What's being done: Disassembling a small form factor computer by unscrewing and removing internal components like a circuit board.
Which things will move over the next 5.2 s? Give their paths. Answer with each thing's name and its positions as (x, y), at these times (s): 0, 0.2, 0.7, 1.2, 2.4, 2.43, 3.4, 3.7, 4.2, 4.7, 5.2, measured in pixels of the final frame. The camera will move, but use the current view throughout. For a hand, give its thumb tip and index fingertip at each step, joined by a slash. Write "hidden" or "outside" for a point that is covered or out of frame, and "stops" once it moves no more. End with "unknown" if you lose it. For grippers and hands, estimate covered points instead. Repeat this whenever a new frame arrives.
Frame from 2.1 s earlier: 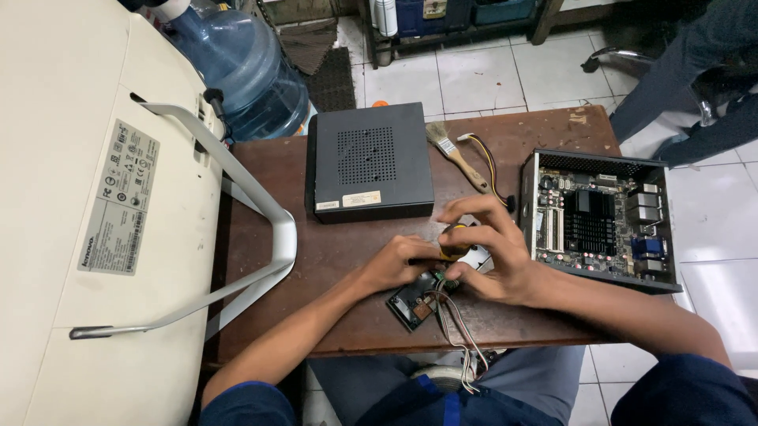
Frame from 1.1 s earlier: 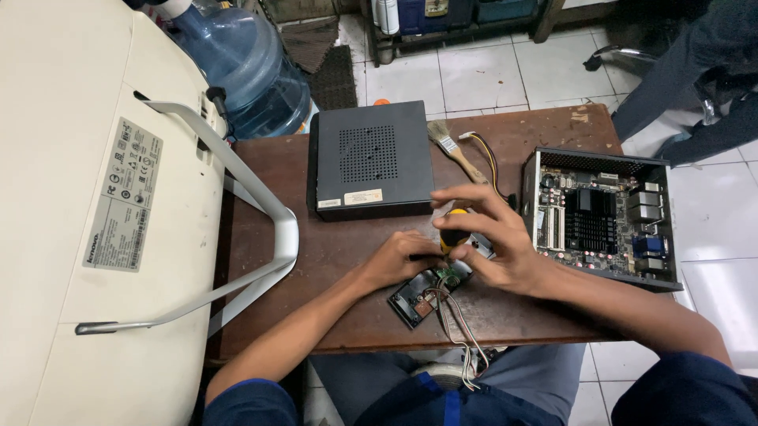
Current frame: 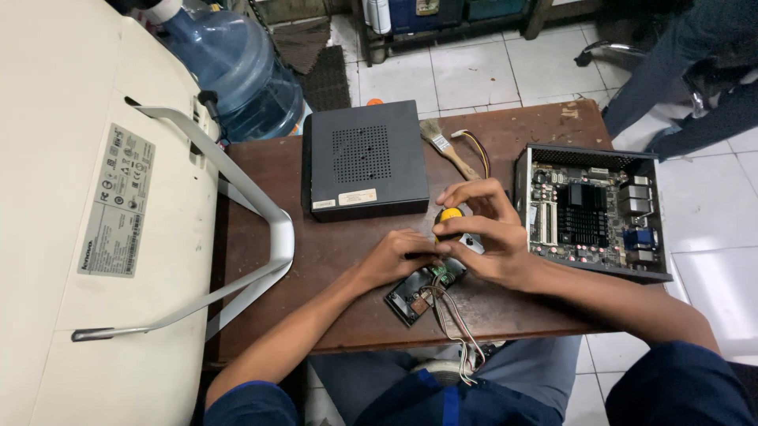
yellow and black screwdriver: (448, 225) (442, 230) (453, 229) (448, 235) (446, 227) (447, 226) (444, 215) (440, 221) (447, 210) (467, 224) (472, 238)
right hand: (438, 246)/(439, 229) (450, 233)/(432, 223) (442, 236)/(458, 223) (440, 245)/(437, 220) (452, 229)/(443, 224) (454, 228)/(442, 221) (454, 207)/(430, 193) (446, 222)/(424, 211) (439, 226)/(429, 209) (465, 233)/(460, 208) (496, 245)/(479, 217)

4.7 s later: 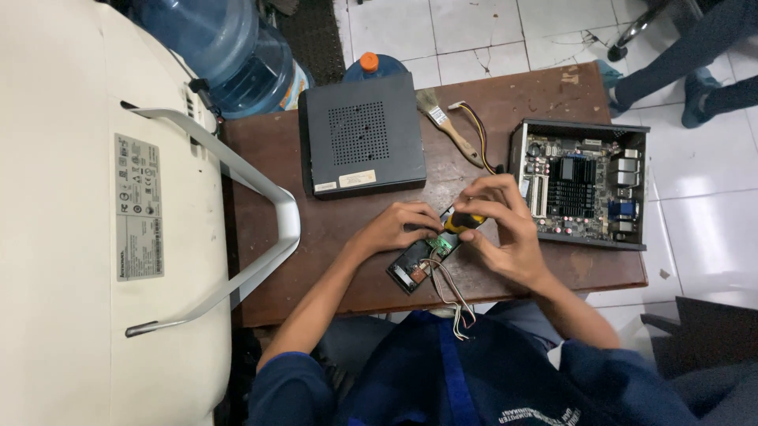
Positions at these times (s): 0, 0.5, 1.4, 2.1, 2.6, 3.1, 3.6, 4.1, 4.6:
yellow and black screwdriver: (462, 221) (466, 233) (450, 242) (473, 244) (473, 242) (459, 239) stops
right hand: (460, 230)/(456, 205) (487, 240)/(473, 214) (438, 258)/(441, 222) (496, 247)/(480, 217) (468, 249)/(485, 214) (451, 252)/(458, 214) (444, 242)/(450, 213) (454, 237)/(448, 215) (466, 236)/(452, 212)

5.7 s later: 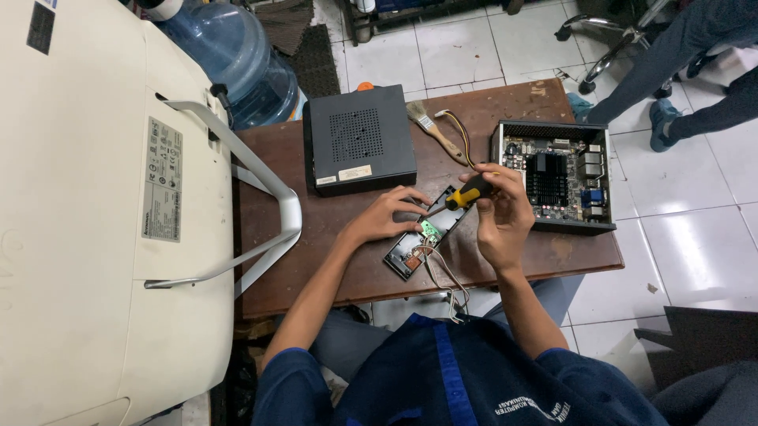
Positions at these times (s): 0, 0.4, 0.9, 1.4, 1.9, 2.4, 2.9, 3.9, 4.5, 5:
yellow and black screwdriver: (461, 198) (459, 197) (464, 204) (458, 211) (453, 213) (428, 208) stops
left hand: (425, 229)/(430, 216) (423, 221)/(424, 216) (407, 211)/(410, 208) (408, 211)/(411, 208) (416, 217)/(419, 210) (426, 221)/(428, 215) (422, 229)/(427, 228) stops
right hand: (482, 194)/(484, 173) (480, 193)/(486, 172) (485, 201)/(491, 182) (473, 213)/(476, 196) (467, 216)/(468, 200) (427, 217)/(421, 198) (421, 209)/(420, 190) (423, 214)/(425, 192) (430, 206)/(425, 191) (431, 209)/(422, 196)

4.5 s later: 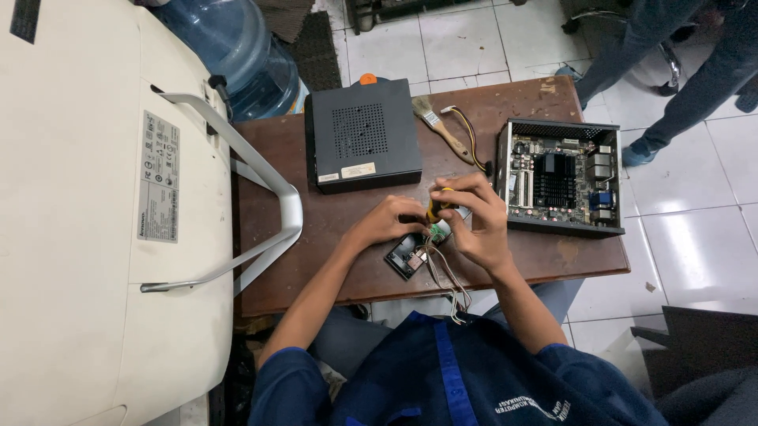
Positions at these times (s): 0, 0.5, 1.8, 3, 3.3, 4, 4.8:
right hand: (439, 210)/(433, 194) (439, 213)/(430, 199) (428, 226)/(427, 206) (437, 220)/(420, 206) (430, 225)/(428, 207) (442, 219)/(419, 207) (450, 219)/(424, 208)

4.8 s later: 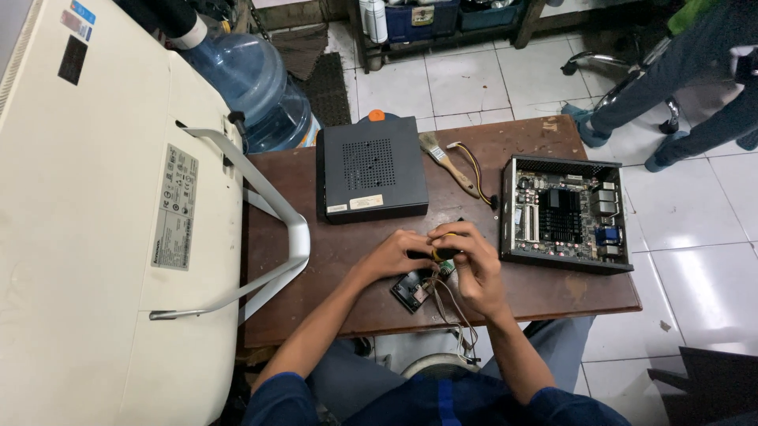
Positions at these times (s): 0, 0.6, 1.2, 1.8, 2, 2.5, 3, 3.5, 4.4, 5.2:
yellow and black screwdriver: (443, 248) (447, 249) (434, 244) (437, 239) (435, 241) (433, 224) (437, 223) (435, 224) (444, 221) (456, 205)
left hand: (440, 267)/(443, 262) (439, 267)/(440, 262) (440, 265)/(440, 258) (443, 267)/(429, 263) (440, 269)/(427, 267) (440, 262)/(437, 259) (436, 260)/(439, 258) (438, 262)/(441, 256) (437, 259)/(442, 252) (434, 257)/(438, 243)
right hand: (458, 253)/(433, 242) (456, 255)/(441, 237) (421, 265)/(422, 251) (447, 256)/(434, 251) (449, 254)/(431, 255) (437, 234)/(427, 229) (444, 233)/(434, 228) (440, 233)/(426, 227) (450, 222)/(437, 224) (474, 206)/(464, 204)

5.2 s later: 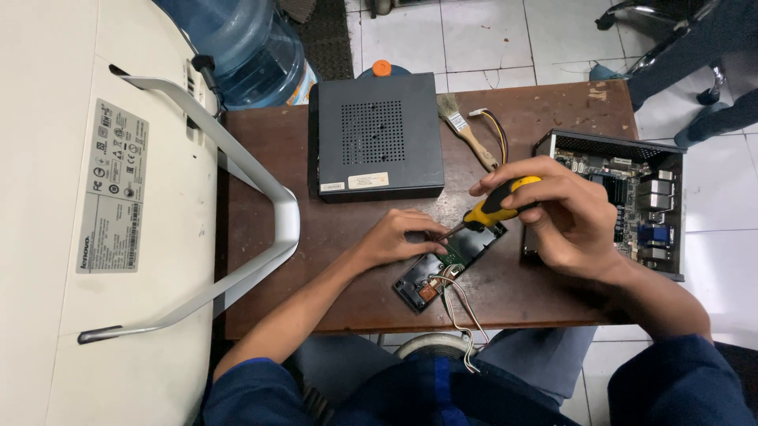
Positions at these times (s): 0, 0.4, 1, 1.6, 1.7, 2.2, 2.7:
yellow and black screwdriver: (490, 209) (499, 198) (501, 171) (479, 182) (475, 188) (455, 212) (456, 204)
left hand: (445, 253)/(450, 237) (434, 234)/(443, 226) (450, 255)/(456, 236) (446, 241)/(448, 239) (445, 237)/(447, 235) (445, 227)/(447, 226) (443, 220)/(438, 225)
right hand: (517, 214)/(500, 208) (542, 187)/(525, 191) (510, 147)/(506, 148) (491, 150)/(493, 146) (482, 165)/(485, 159) (470, 194)/(473, 188) (487, 193)/(482, 174)

